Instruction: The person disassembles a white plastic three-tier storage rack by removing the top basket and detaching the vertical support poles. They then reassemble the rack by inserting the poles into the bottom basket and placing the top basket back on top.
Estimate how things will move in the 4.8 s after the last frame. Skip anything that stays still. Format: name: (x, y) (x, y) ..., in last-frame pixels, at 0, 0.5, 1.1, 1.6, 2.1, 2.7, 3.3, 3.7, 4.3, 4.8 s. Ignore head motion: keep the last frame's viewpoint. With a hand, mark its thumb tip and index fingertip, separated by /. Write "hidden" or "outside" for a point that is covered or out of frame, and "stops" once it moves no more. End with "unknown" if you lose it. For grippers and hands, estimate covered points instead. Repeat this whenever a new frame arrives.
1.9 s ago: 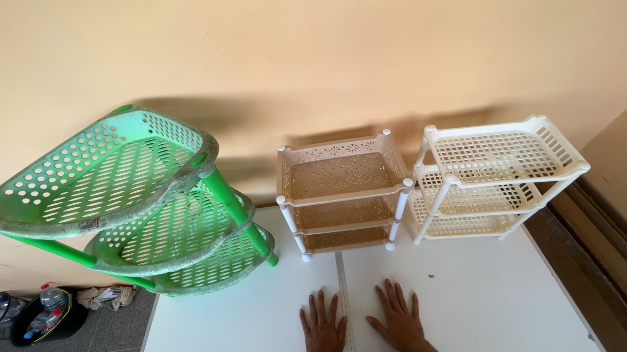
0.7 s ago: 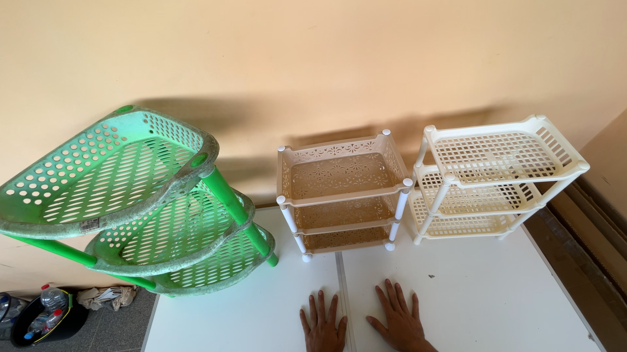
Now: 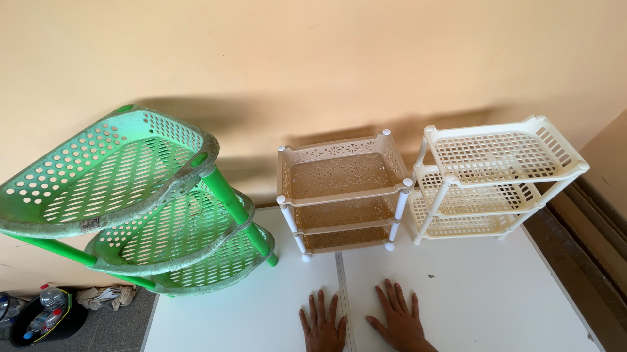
white plastic tiered rack: (482, 194) (482, 194) (482, 194) (482, 194) (482, 194) (482, 194) (479, 194) (495, 206) (543, 251) (511, 258)
white perforated plastic basket: (500, 154) (500, 154) (500, 154) (500, 154) (500, 154) (500, 154) (492, 156) (508, 163) (568, 203) (529, 211)
left hand: (345, 317)/(333, 296) (345, 316)/(333, 296) (344, 314)/(333, 294) (345, 310)/(332, 290) (423, 270)/(410, 243) (453, 242)/(432, 223) (441, 211)/(433, 201) (447, 221)/(442, 210) (470, 255)/(466, 242) (433, 270)/(430, 255)
right hand: (368, 318)/(379, 287) (369, 317)/(380, 287) (370, 315)/(381, 284) (370, 313)/(382, 283) (431, 281)/(456, 261) (516, 260)/(549, 254) (541, 203)/(542, 196) (560, 219)/(560, 212) outside/(626, 277) (594, 291)/(590, 281)

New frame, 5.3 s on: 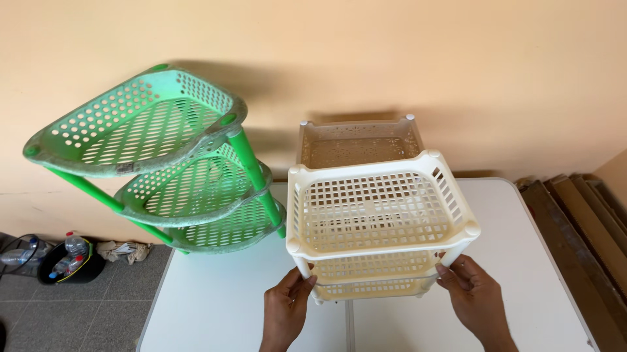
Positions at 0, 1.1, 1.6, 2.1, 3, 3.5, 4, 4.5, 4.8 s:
white plastic tiered rack: (376, 253) (358, 269) (357, 267) (357, 265) (357, 269) (357, 269) (357, 269) (357, 269) (357, 263)
white perforated plastic basket: (376, 209) (359, 249) stops
left hand: (313, 278)/(312, 267) (301, 301)/(302, 293) (293, 300)/(281, 275) (294, 291)/(287, 271) (287, 309)/(279, 287) (297, 311)/(285, 288) (291, 309)/(278, 285) (292, 302)/(278, 275) (288, 295)/(286, 275)
right hand: (442, 267)/(439, 257) (415, 299)/(414, 290) (436, 292)/(452, 277) (291, 298)/(281, 277) (480, 288)/(481, 276) (451, 301)/(452, 290) (451, 291)/(449, 276) (361, 296)/(356, 273) (299, 302)/(276, 281)

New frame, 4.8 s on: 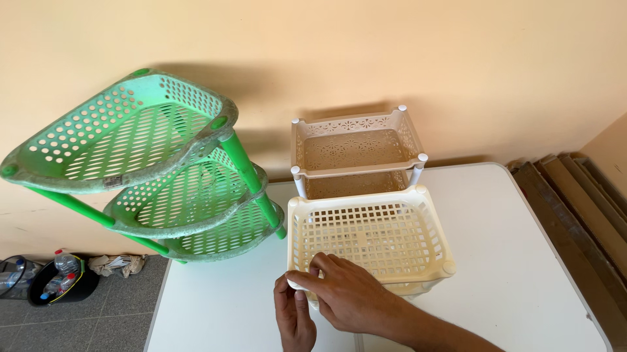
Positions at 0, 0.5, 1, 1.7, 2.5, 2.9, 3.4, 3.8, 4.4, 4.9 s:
left hand: (299, 291)/(295, 272) (300, 286)/(296, 272) (299, 285)/(295, 270) (407, 309)/(401, 286) (446, 287)/(460, 283) (451, 284)/(461, 285) (446, 292)/(449, 269) (403, 346)/(396, 325) (288, 207)/(293, 193) (309, 205)/(313, 192)
right hand: (314, 297)/(289, 277) (314, 294)/(290, 276) (315, 295)/(288, 272) (444, 282)/(438, 243) (452, 283)/(442, 262) (454, 285)/(447, 263) (454, 291)/(446, 254) (418, 259)/(411, 236) (311, 208)/(295, 195) (312, 212)/(302, 200)

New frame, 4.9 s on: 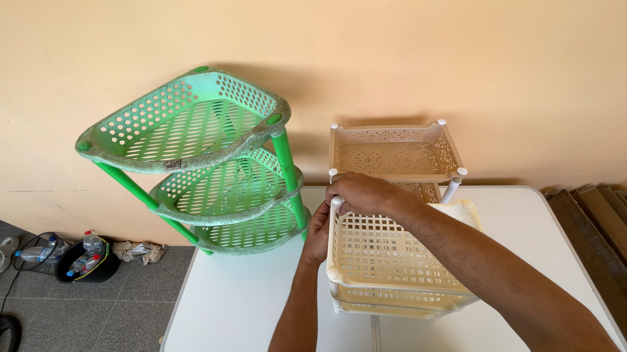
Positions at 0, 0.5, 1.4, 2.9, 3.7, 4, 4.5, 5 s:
white perforated plastic basket: (403, 247) (402, 249) (411, 253) (392, 254) (392, 255) (396, 260) (398, 256) (409, 255)
left hand: (339, 210)/(342, 198) (343, 214)/(342, 195) (425, 202)/(428, 183) (474, 209)/(459, 208) (477, 214)/(462, 212) (484, 211)/(466, 214) (487, 213)/(468, 207) (329, 216)/(328, 209)
right hand: (342, 216)/(333, 203) (339, 214)/(330, 205) (476, 210)/(469, 200) (449, 224)/(450, 215) (457, 221)/(457, 223) (458, 221)/(458, 222) (465, 229)/(465, 221) (513, 254)/(498, 256)

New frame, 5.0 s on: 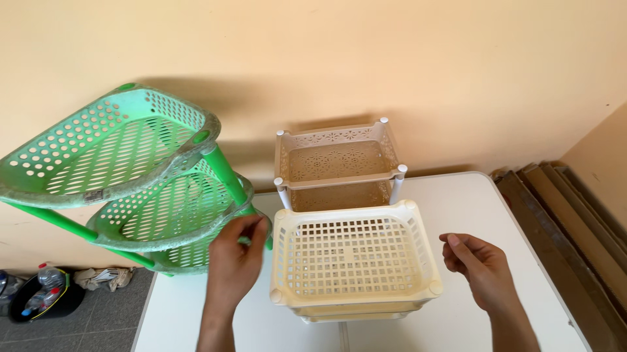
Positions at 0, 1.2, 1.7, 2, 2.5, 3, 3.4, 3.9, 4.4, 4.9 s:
white perforated plastic basket: (352, 255) (353, 192) (356, 161) (356, 161) (349, 163) (336, 159) (332, 163) (333, 163) (353, 143) (346, 136)
left hand: (269, 225)/(269, 218) (268, 208)/(271, 197) (268, 188)/(268, 173) (268, 188)/(268, 174) (268, 173)/(270, 162) (301, 139)/(306, 130) (319, 128)/(326, 121) (321, 130)/(329, 122) (295, 138)/(295, 131) (276, 163)/(273, 155)
right hand: (454, 239)/(442, 242) (450, 201)/(445, 188) (455, 175)/(455, 159) (457, 175)/(455, 159) (441, 191)/(443, 172) (361, 236)/(370, 216) (321, 248)/(331, 234) (322, 248)/(330, 234) (414, 183)/(420, 174) (427, 144)/(431, 138)

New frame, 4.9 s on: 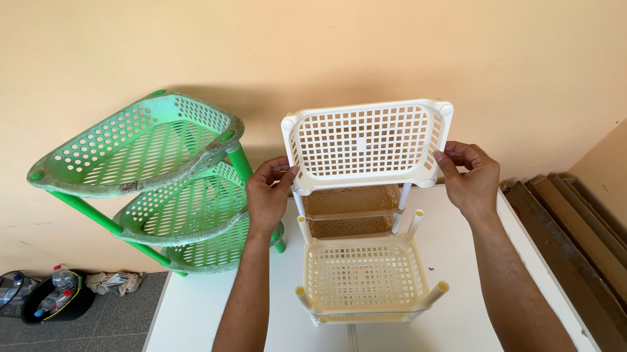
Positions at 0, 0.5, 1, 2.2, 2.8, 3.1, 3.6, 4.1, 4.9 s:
white perforated plastic basket: (363, 145) (365, 145) (375, 139) (371, 136) (360, 140) (356, 146) (362, 155) (458, 175) (505, 223)
left hand: (295, 169)/(292, 161) (296, 171)/(292, 162) (359, 204)/(351, 189) (332, 186)/(327, 175) (295, 165)/(290, 158) (288, 155)/(286, 151) (287, 149)/(292, 149) (395, 141)/(394, 139) (476, 183)/(473, 182)
right hand: (439, 154)/(442, 149) (440, 154)/(443, 149) (406, 120)/(407, 117) (411, 120)/(412, 117) (432, 139)/(433, 137) (430, 136)/(428, 136) (440, 136)/(432, 140) (539, 206)/(531, 205) (530, 266)/(526, 269)

